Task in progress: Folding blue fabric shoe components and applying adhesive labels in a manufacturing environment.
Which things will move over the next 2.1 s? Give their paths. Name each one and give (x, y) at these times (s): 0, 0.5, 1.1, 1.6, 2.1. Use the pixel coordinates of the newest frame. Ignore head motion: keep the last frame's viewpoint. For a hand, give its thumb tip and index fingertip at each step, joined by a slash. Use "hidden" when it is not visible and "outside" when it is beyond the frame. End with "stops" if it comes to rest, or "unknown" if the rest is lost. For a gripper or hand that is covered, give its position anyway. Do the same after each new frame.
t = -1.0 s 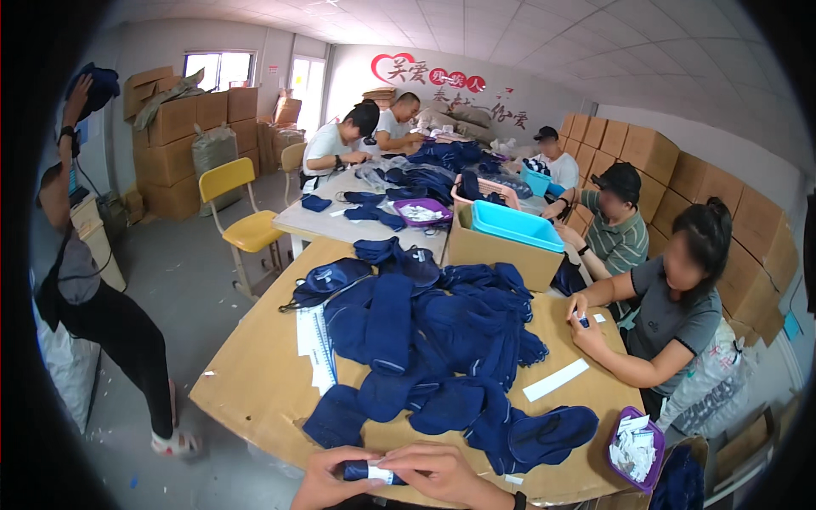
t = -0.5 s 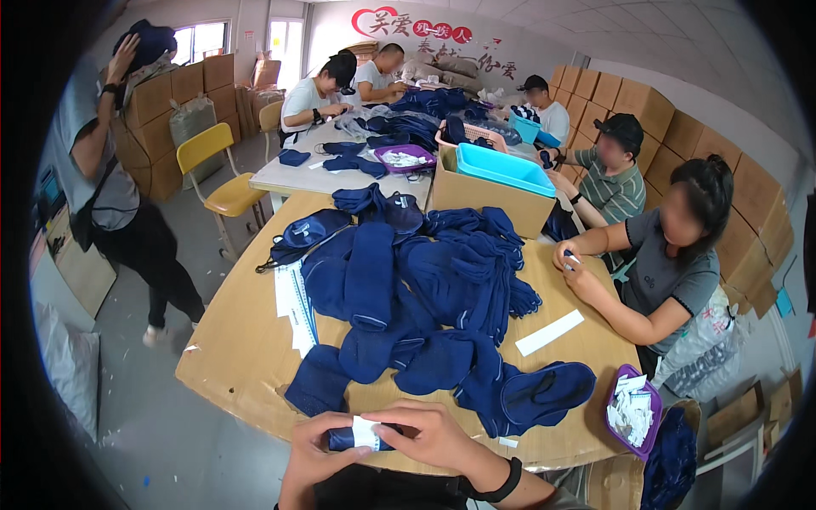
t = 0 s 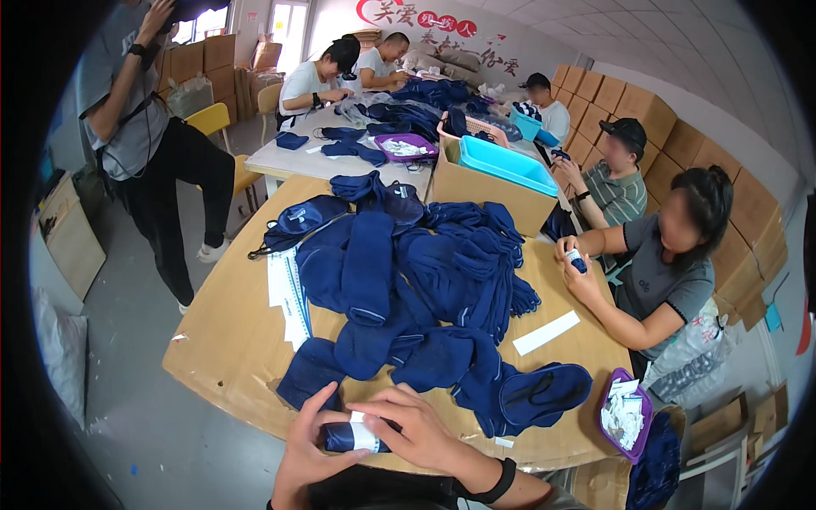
left hand: (368, 455)/(330, 382) (368, 454)/(346, 395) (372, 455)/(357, 410) unknown
right hand: (369, 422)/(356, 406) (368, 423)/(355, 409) (371, 432)/(361, 426) stops

